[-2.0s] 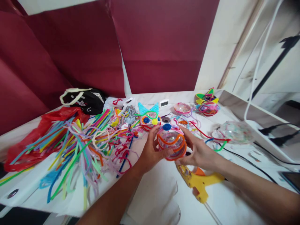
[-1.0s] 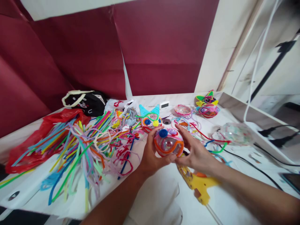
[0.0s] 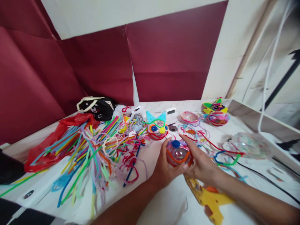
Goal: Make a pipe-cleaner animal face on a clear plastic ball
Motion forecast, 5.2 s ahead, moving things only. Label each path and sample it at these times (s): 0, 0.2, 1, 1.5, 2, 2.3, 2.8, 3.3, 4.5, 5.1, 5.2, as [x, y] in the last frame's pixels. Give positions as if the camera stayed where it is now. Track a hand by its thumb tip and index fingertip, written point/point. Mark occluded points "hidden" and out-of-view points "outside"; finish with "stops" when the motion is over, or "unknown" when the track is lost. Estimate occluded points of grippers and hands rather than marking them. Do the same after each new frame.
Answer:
clear ball with orange trim and blue eye: [179, 153] [178, 152] [177, 151] [177, 150] [186, 125] [187, 115] [181, 129] stops
left hand: [187, 167]/[171, 140] [186, 166]/[170, 138] [176, 154]/[169, 137] [175, 152]/[166, 136] [167, 147]/[163, 138] [166, 147]/[164, 140] [166, 147]/[164, 140] [164, 147]/[163, 140] [167, 151]/[174, 147] [169, 149]/[173, 151] [169, 148]/[172, 152]
right hand: [183, 166]/[181, 135] [181, 164]/[180, 135] [178, 161]/[176, 132] [177, 158]/[174, 135] [182, 135]/[187, 112] [182, 127]/[188, 105] [180, 138]/[181, 121] [179, 139]/[179, 120] [215, 195]/[205, 192] [227, 207]/[214, 206] [226, 205]/[214, 206]

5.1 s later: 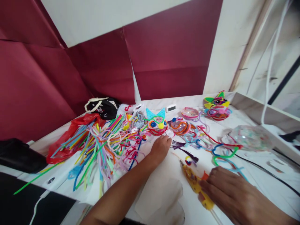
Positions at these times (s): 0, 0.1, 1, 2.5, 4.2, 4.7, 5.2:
yellow pipe-cleaner coil: hidden hidden [176, 143] [180, 138] [176, 145] [175, 144] [173, 131]
left hand: [168, 143]/[171, 145] [168, 143]/[170, 146] [177, 145]/[174, 142] [158, 126]/[147, 119] [160, 129]/[143, 120] [157, 128]/[141, 119] unknown
right hand: [212, 190]/[202, 191] [211, 188]/[202, 191] [177, 146]/[177, 145] [179, 138]/[183, 142] [176, 145]/[179, 147] [174, 146]/[178, 147] [173, 130]/[175, 133]

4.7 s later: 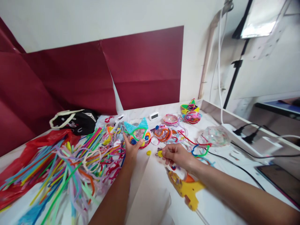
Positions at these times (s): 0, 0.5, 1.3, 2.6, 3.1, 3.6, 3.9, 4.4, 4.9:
yellow pipe-cleaner coil: [160, 153] [157, 140] [154, 129] [152, 128] [152, 129] [154, 133] [154, 141] [154, 155] [154, 163]
right hand: [159, 155]/[163, 156] [157, 139]/[159, 142] [156, 129]/[155, 130] [153, 128]/[153, 130] [153, 129]/[153, 131] [156, 133]/[156, 135] [156, 141]/[158, 145] [160, 157]/[157, 159] [158, 161]/[156, 163]

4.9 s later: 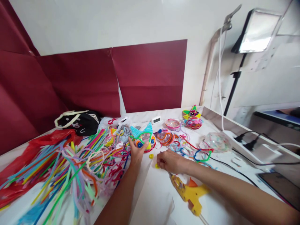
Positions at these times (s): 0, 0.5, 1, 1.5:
yellow pipe-cleaner coil: [157, 166] [155, 169] [156, 175] hidden
right hand: [161, 164]/[159, 166] [158, 166]/[156, 169] [156, 167]/[156, 169] [156, 175]/[157, 179]

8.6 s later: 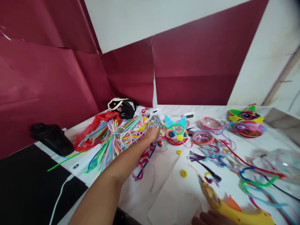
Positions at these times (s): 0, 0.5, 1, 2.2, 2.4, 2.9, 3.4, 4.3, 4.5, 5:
long yellow pipe cleaner: hidden [158, 119] [159, 118] [175, 150] [177, 147] [185, 142] [178, 142] [164, 150] [167, 149] [167, 155]
orange pipe cleaner: hidden hidden hidden [157, 160] [156, 160] [152, 159] [152, 151] [160, 138] [161, 138] [160, 128]
left hand: [162, 133]/[160, 130] [156, 124]/[156, 126] [153, 121]/[154, 122] [154, 148]/[156, 148] [152, 147]/[156, 144] [148, 146]/[150, 146] [146, 142]/[145, 143] [152, 136]/[151, 139] [153, 136]/[152, 140] [152, 130]/[153, 134]

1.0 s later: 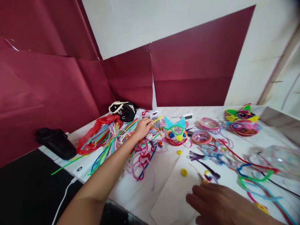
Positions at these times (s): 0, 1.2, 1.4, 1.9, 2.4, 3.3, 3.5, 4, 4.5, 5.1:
long yellow pipe cleaner: [158, 119] [175, 149] [176, 146] [183, 141] [177, 141] [164, 150] [167, 149] [167, 154] [169, 157] [173, 165]
orange pipe cleaner: hidden [158, 160] [158, 161] [153, 160] [153, 152] [160, 139] [161, 139] [160, 130] stops
left hand: [153, 123]/[154, 124] [155, 148]/[156, 149] [153, 147]/[156, 145] [149, 147]/[151, 147] [147, 143]/[146, 145] [153, 138]/[152, 141] [153, 137]/[153, 141] [153, 132]/[153, 135] [151, 133]/[152, 136] [151, 135]/[152, 136]

